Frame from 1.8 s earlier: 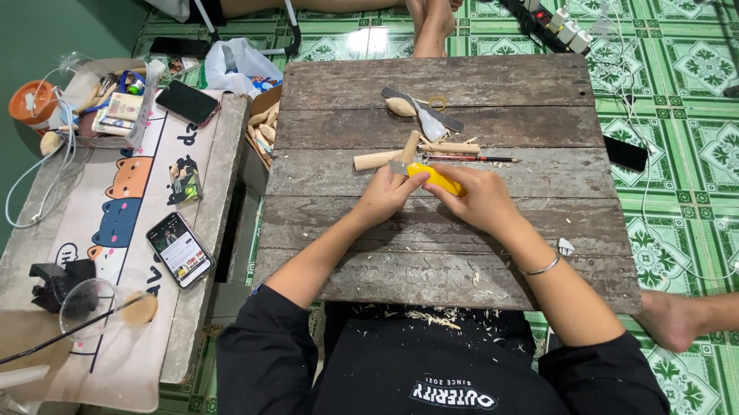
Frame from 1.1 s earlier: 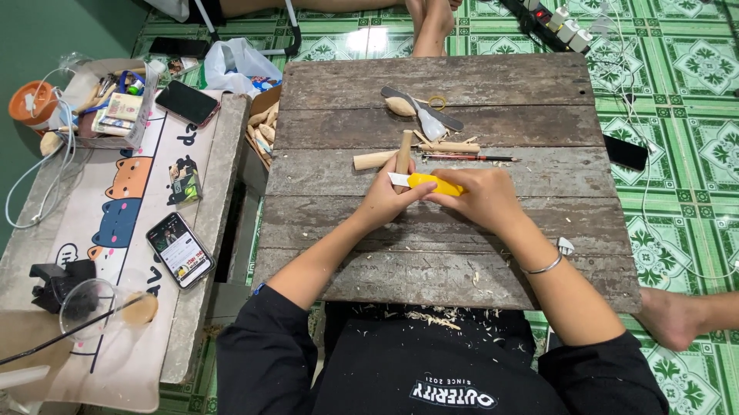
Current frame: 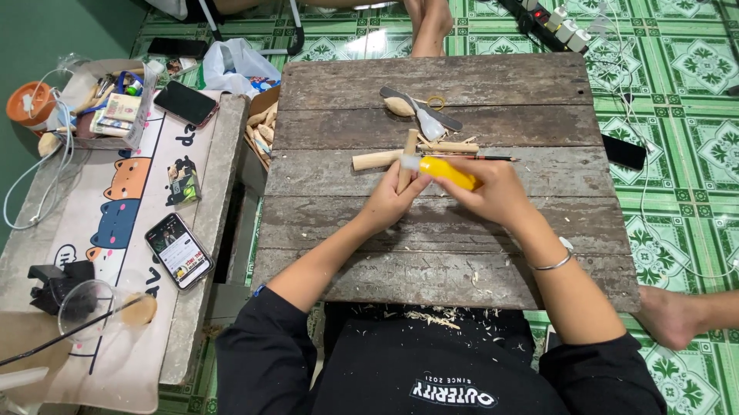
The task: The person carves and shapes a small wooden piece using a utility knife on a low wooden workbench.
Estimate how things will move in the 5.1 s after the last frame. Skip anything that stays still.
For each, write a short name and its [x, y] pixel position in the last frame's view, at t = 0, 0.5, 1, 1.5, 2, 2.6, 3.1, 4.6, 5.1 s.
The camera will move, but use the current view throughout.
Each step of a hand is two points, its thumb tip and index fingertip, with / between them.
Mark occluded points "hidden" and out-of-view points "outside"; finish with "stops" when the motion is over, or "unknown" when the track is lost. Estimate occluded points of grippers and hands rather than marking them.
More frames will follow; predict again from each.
yellow utility knife: [441, 171] [428, 187] [428, 179] [428, 177] [429, 180] [431, 177] stops
left hand: [429, 176]/[418, 180] [426, 180]/[416, 157] [432, 180]/[426, 166] [427, 180]/[423, 171] [428, 177]/[412, 169] [429, 177]/[415, 165] [434, 163]/[416, 173] [437, 175]/[410, 153] [431, 163]/[418, 147]
right hand: [440, 183]/[442, 164] [425, 202]/[425, 177] [429, 192]/[428, 170] [432, 191]/[431, 170] [432, 196]/[432, 170] [432, 191]/[431, 167] stops

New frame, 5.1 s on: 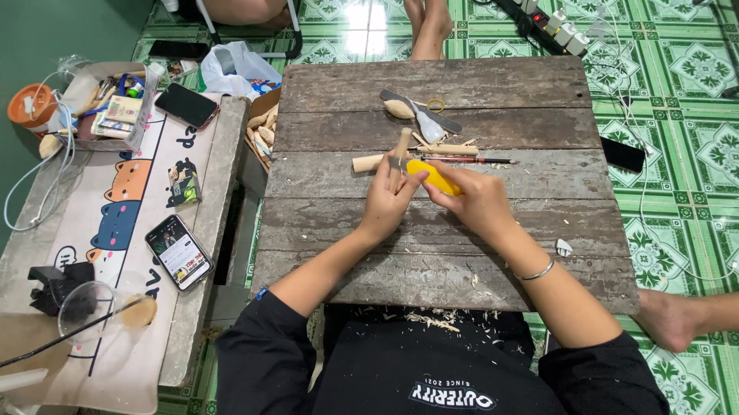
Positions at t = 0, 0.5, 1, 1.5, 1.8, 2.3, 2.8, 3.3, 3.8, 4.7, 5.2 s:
left hand: [431, 165]/[418, 149] [426, 173]/[414, 154] [426, 174]/[410, 151] [425, 174]/[418, 156] [426, 172]/[415, 159] [434, 173]/[415, 124] [428, 173]/[412, 136] [425, 173]/[414, 149] [430, 179]/[409, 132] [430, 176]/[416, 138] [429, 173]/[422, 143]

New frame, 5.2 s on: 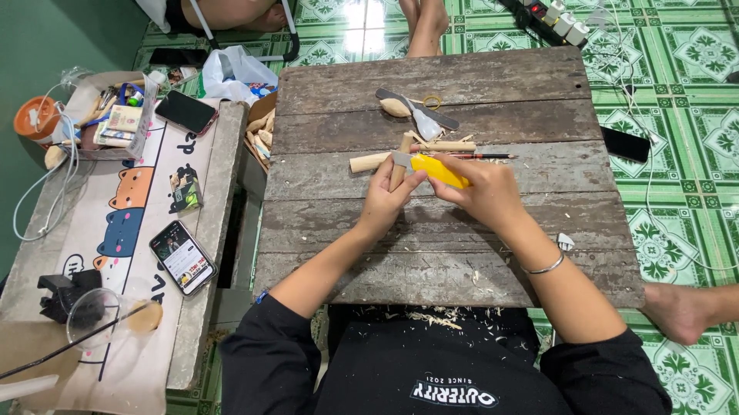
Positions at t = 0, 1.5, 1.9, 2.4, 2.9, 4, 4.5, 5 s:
yellow utility knife: [433, 168] [430, 167] [431, 172] [449, 153] [459, 141] stops
left hand: [425, 171]/[417, 142] [421, 171]/[397, 191] [427, 172]/[413, 171] [432, 188]/[418, 160] [426, 184]/[418, 163] [395, 189]/[410, 171] [398, 198]/[409, 169] [402, 198]/[411, 169]
right hand: [437, 181]/[438, 161] [433, 182]/[434, 159] [435, 188]/[439, 166] [450, 168]/[456, 149] [458, 156]/[468, 138] stops

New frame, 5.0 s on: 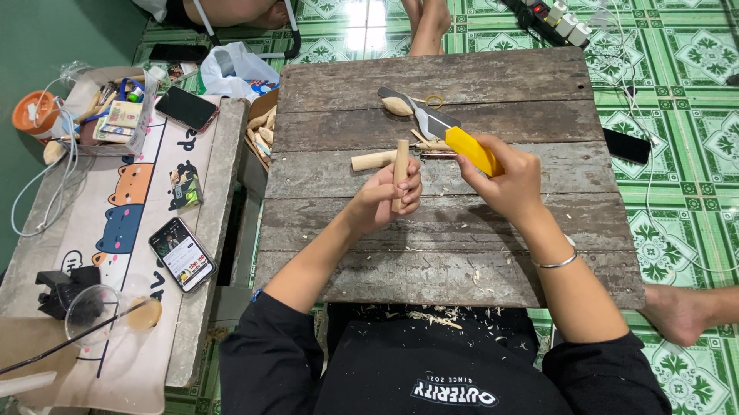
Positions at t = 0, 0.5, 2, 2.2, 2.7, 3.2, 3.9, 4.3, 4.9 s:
yellow utility knife: [461, 143] [461, 145] [435, 173] [433, 170] [432, 171] [436, 176] [429, 167] [433, 173] [435, 174]
left hand: [404, 197]/[413, 168] [423, 202]/[422, 179] [430, 171]/[418, 177] [424, 172]/[406, 184] [426, 174]/[411, 184] [430, 178]/[421, 174] [421, 165]/[396, 185] [433, 167]/[410, 177] [432, 172]/[410, 180]
right hand: [459, 159]/[470, 141] [458, 161]/[467, 143] [441, 186]/[437, 167] [435, 184]/[434, 161] [436, 188]/[433, 163] [437, 188]/[433, 168] [433, 182]/[430, 160] [435, 183]/[430, 165] [435, 186]/[431, 167]

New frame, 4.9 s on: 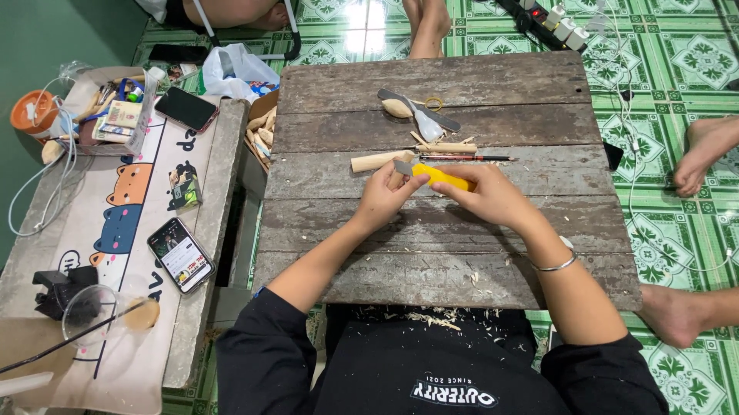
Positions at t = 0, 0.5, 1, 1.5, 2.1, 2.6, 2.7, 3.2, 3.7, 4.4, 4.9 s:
left hand: [431, 173]/[409, 181] [427, 165]/[410, 173] [426, 169]/[404, 180] [424, 177]/[415, 169] [424, 178]/[417, 164] [430, 180]/[421, 178] [438, 177]/[423, 172] [430, 169]/[416, 178] [431, 168]/[411, 179] [431, 179]/[405, 188] [429, 178]/[411, 183]

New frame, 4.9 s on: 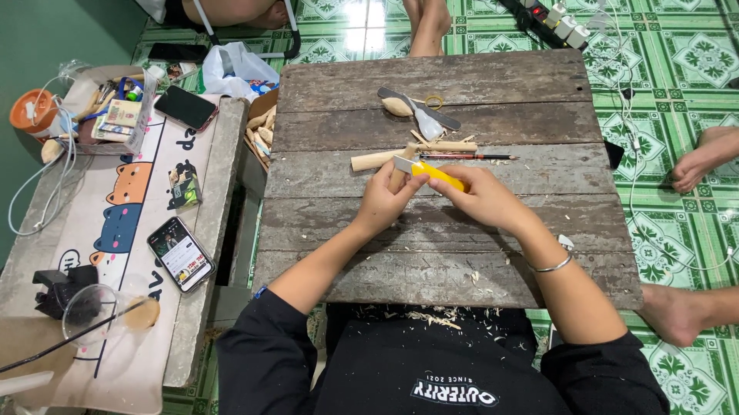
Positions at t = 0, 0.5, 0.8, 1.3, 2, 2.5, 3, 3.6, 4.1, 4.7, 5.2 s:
left hand: [429, 177]/[411, 182] [435, 182]/[415, 181] [430, 171]/[414, 181] [427, 175]/[421, 164] [424, 172]/[416, 154] [430, 165]/[416, 171] [430, 172]/[414, 189] [428, 176]/[415, 170] [424, 170]/[401, 190] [432, 170]/[409, 177] [431, 185]/[416, 185]
right hand: [432, 182]/[423, 178] [438, 188]/[452, 206] [434, 183]/[440, 203] [433, 186]/[438, 205] [432, 189]/[424, 162] [434, 185]/[432, 162] [437, 185]/[435, 165] [439, 182]/[439, 164] [436, 181]/[436, 162] [439, 186]/[436, 163] [428, 194]/[427, 175]

